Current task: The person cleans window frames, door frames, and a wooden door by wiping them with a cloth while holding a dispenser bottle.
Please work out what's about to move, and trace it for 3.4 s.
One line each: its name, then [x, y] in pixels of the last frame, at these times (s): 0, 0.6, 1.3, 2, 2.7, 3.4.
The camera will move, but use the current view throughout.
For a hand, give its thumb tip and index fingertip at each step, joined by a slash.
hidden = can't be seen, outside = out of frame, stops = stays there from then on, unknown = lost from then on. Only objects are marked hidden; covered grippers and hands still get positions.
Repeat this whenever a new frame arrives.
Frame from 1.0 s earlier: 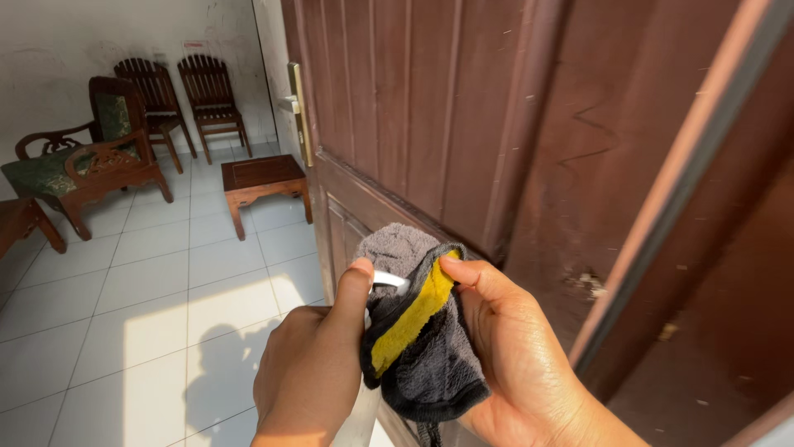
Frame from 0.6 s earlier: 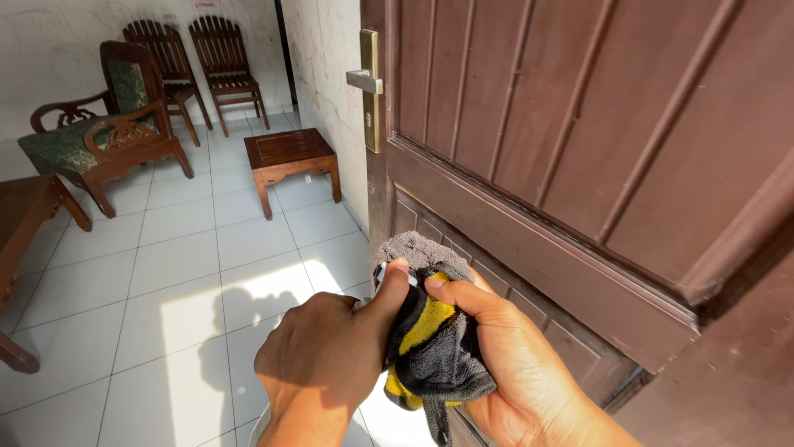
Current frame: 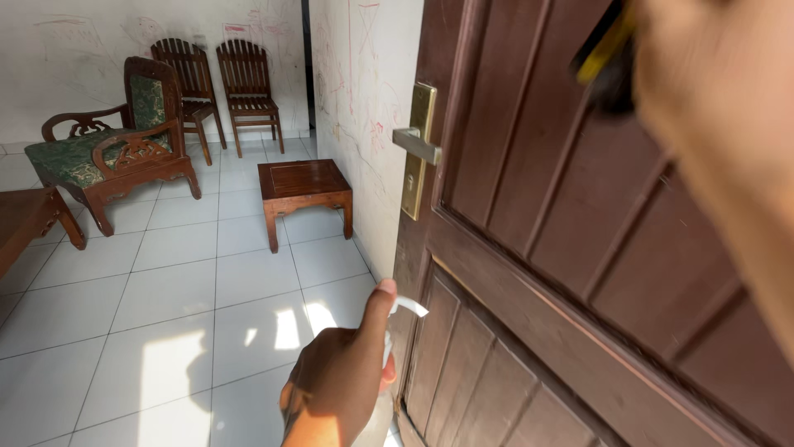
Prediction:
gray and yellow cleaning cloth: [608, 60] [573, 29] [570, 18] [505, 188] [375, 257] [391, 273]
clear dispenser bottle with white pump: [378, 404] [407, 322] [417, 240] [410, 230] [356, 276] [368, 274]
left hand: [381, 282]/[381, 385] [420, 223]/[415, 309] [433, 160]/[428, 231] [433, 189]/[413, 229] [371, 265]/[373, 267] [381, 256]/[382, 267]
right hand: [600, 55]/[585, 10] [532, 111]/[533, 100] [522, 60]/[504, 24] [506, 207]/[497, 179] [393, 255]/[384, 257] [387, 280]/[389, 271]

